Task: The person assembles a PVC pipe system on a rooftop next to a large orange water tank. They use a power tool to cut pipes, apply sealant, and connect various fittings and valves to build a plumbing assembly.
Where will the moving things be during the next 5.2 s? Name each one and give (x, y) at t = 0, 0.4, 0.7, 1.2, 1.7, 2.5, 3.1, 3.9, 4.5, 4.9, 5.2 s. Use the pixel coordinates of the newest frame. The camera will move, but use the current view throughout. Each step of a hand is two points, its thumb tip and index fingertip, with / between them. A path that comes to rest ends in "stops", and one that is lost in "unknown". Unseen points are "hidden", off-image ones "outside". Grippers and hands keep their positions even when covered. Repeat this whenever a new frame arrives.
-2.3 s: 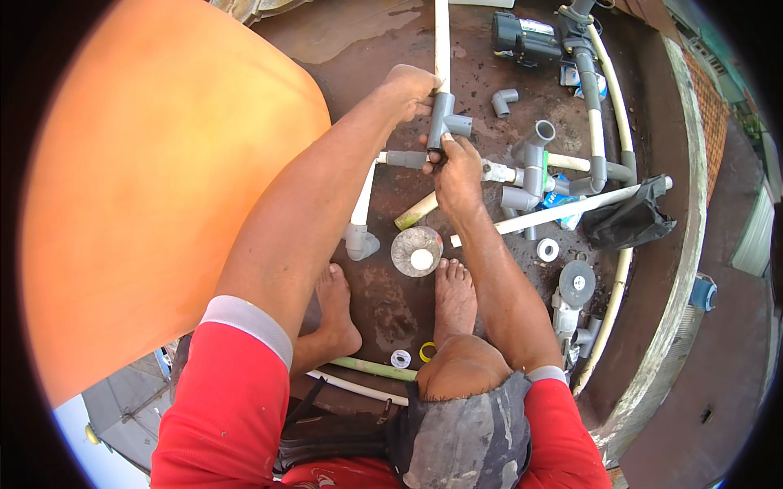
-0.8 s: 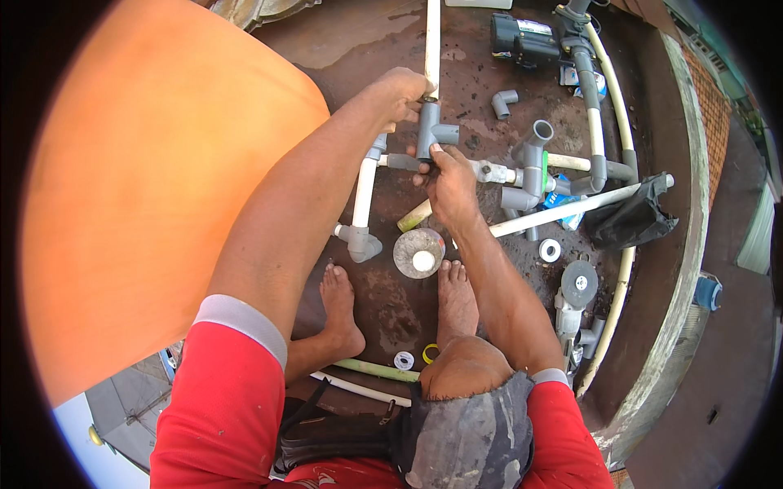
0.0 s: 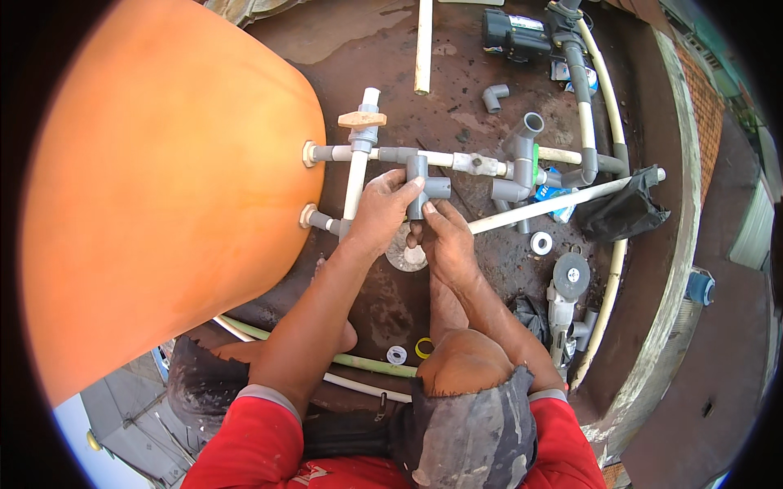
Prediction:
gray PVC tee fitting: (421, 187) (411, 184) (412, 193) (414, 182) (411, 181) (403, 228) (489, 251) stops
white PVC pipe with flared end: (557, 203) (557, 203) (557, 203) (557, 203) (557, 203) (547, 204) (664, 272) (657, 191) (428, 226) (438, 246) (414, 273)
left hand: (420, 178)/(427, 183) (411, 172)/(417, 174) (413, 180)/(418, 179) (414, 174)/(416, 167) (413, 172)/(412, 158) (398, 209)/(409, 202) (493, 204)/(496, 179) (450, 73)/(446, 87) (456, 181)/(445, 183) (457, 238)/(432, 215) (442, 253)/(425, 235)
right hand: (429, 204)/(416, 205) (428, 202)/(424, 200) (438, 186)/(434, 191) (464, 244)/(464, 255) (481, 268)/(489, 275) (525, 196)/(527, 200) (586, 288)/(596, 281) (555, 246)/(555, 254) (436, 287)/(430, 280) (546, 152)/(559, 133) (552, 176)/(531, 156)

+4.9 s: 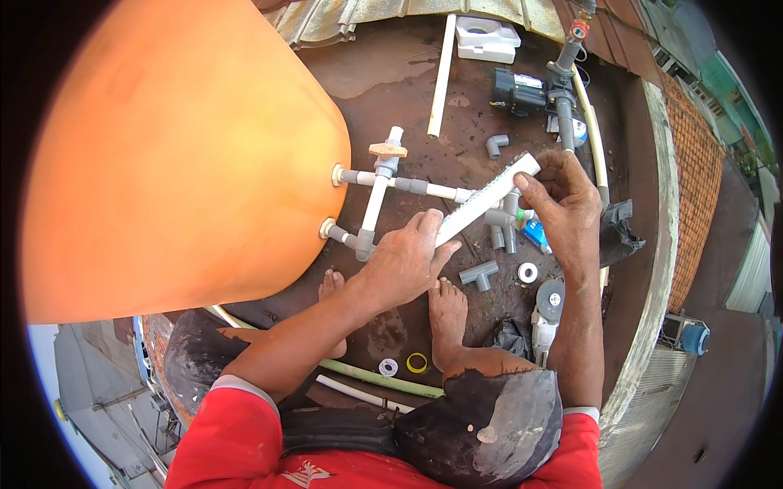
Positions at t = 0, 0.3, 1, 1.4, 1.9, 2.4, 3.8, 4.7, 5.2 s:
white PVC pipe with flared end: (438, 236) (419, 239) (315, 280) (334, 291) (340, 295) (290, 289) (291, 295) (311, 298) (328, 292)
white cap with applicator brush: (416, 269) (416, 269) (416, 269) (421, 264) (456, 268) (461, 249) (417, 254) (440, 272) (452, 264)
left hand: (452, 245)/(435, 227) (440, 249)/(428, 238) (334, 283)/(318, 270) (342, 293)/(332, 298) (351, 292)/(341, 296) (303, 283)/(309, 292) (301, 287)/(307, 299) (319, 293)/(320, 301) (335, 287)/(341, 285)
right hand: (519, 176)/(532, 163) (520, 188)/(508, 178) (425, 266)/(440, 255) (427, 273)/(427, 256) (460, 271)/(464, 261) (467, 260)/(471, 219) (418, 275)/(417, 262) (443, 286)/(439, 268) (451, 269)/(459, 251)

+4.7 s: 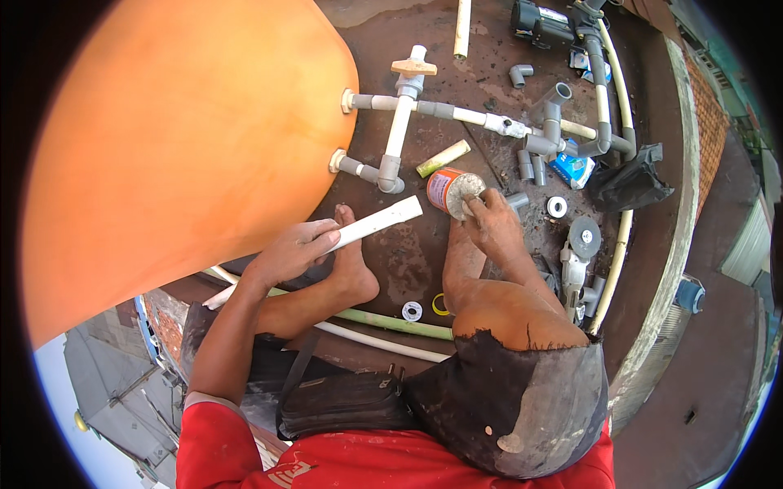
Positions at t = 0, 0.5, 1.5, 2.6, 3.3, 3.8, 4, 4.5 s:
white PVC pipe with flared end: (333, 240) (347, 232) (339, 245) (325, 234) (343, 227) (337, 221) (335, 221) (331, 224)
white cap with applicator brush: (470, 204) (490, 195) (466, 180) (455, 196) (462, 197) (485, 185) (469, 188) (485, 186)
left hand: (340, 232)/(339, 243) (355, 225)/(359, 223) (356, 221)/(355, 241) (350, 209)/(348, 236) (371, 222)/(356, 220) (364, 218)/(359, 215) (364, 220)/(358, 213) (357, 215)/(353, 218)
right hand: (473, 220)/(468, 200) (488, 200)/(495, 181) (468, 198)/(462, 163) (460, 208)/(456, 186) (464, 208)/(463, 191) (488, 188)/(486, 175) (473, 189)/(470, 175) (481, 200)/(483, 171)

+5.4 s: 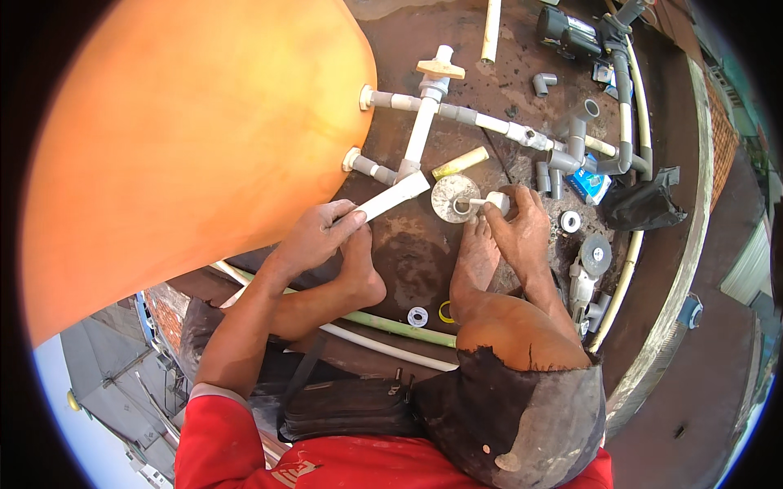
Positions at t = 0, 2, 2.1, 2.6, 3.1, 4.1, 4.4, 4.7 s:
white PVC pipe with flared end: (349, 220) (344, 216) (343, 214) (346, 208) (348, 147) (447, 205) (461, 197) (465, 189)
white cap with applicator brush: (495, 203) (481, 87) (481, 89) (514, 89) (486, 100) (465, 208) stops
left hand: (364, 212)/(358, 229) (357, 212)/(356, 224) (355, 210)/(353, 221) (357, 203)/(358, 216) (364, 127)/(364, 155) (468, 112)/(475, 141) (474, 108)/(483, 138) (475, 107)/(485, 137)
right hand: (491, 206)/(506, 192) (488, 82)/(488, 88) (487, 85)/(492, 91) (512, 86)/(523, 93) (492, 100)/(495, 103) (517, 134)/(520, 130) (491, 18)/(506, 34) (480, 20)/(485, 34)

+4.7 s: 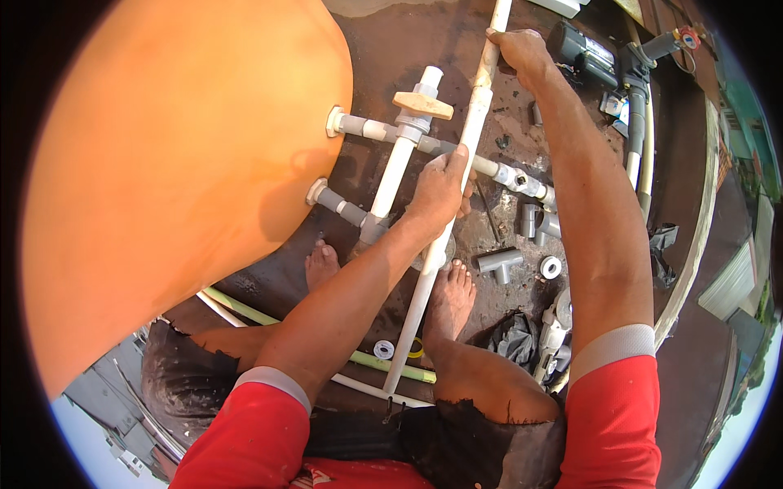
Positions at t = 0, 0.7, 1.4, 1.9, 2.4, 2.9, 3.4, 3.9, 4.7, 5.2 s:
gray PVC tee fitting: (500, 262) (500, 262) (500, 262) (500, 262) (500, 262) (500, 262) (500, 262) (499, 261) (472, 190) (461, 183)
white PVC pipe with flared end: (440, 238) (444, 233) (448, 223) (442, 224) (438, 223) (440, 224) (443, 220) (431, 225) (435, 231) (434, 231)
left hand: (463, 144)/(470, 177) (460, 131)/(478, 170) (463, 112)/(484, 152) (468, 117)/(471, 151) (463, 119)/(469, 154) (467, 114)/(474, 150) (468, 115)/(476, 151) (445, 148)/(459, 173) (445, 169)/(463, 179) (454, 187)/(462, 180)
right hand: (484, 32)/(488, 48) (488, 31)/(495, 44) (482, 29)/(491, 44) (481, 30)/(489, 46) (478, 29)/(486, 46) (482, 29)/(491, 45) (540, 27)/(539, 33) (506, 274)/(521, 271) (486, 214)/(496, 188) (466, 235)/(470, 227)

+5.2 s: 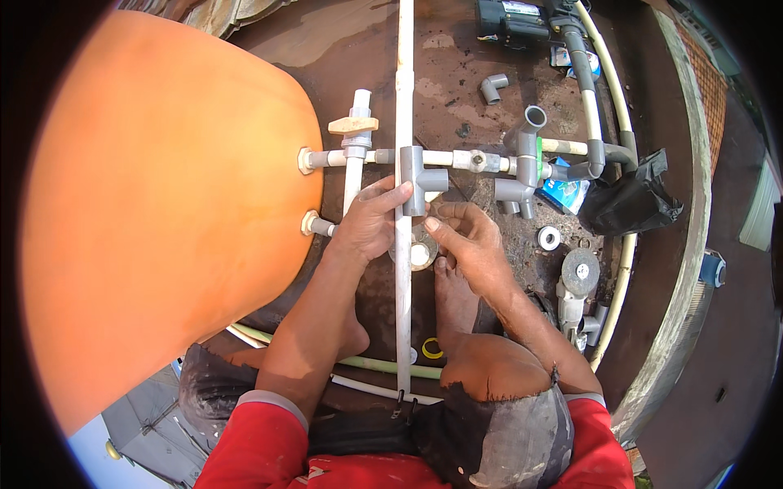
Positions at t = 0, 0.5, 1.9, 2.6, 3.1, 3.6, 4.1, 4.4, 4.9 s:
gray PVC tee fitting: (417, 181) (417, 185) (420, 183) (492, 269) (498, 273) stops
white PVC pipe with flared end: (404, 230) (399, 230) (405, 232) (418, 234) (435, 238) (430, 223) (439, 246) stops
cordless angle grinder: (574, 300) (574, 300) (574, 300) (574, 300) (569, 308) (555, 309) (487, 131) (471, 130) (466, 134)
left hand: (407, 186)/(419, 178) (406, 185)/(416, 177) (402, 170)/(416, 180) (414, 168)/(431, 187) (429, 162)/(448, 187) (425, 165)/(444, 192) (434, 170)/(448, 197) (435, 171)/(445, 197) (445, 177)/(452, 193)
right hand: (428, 225)/(437, 217) (421, 193)/(418, 188) (424, 196)/(421, 192) (496, 274)/(500, 274) (566, 315)/(569, 306) (588, 345)/(597, 310) (590, 170)/(576, 120) (572, 157)/(558, 116) (567, 152)/(554, 114)

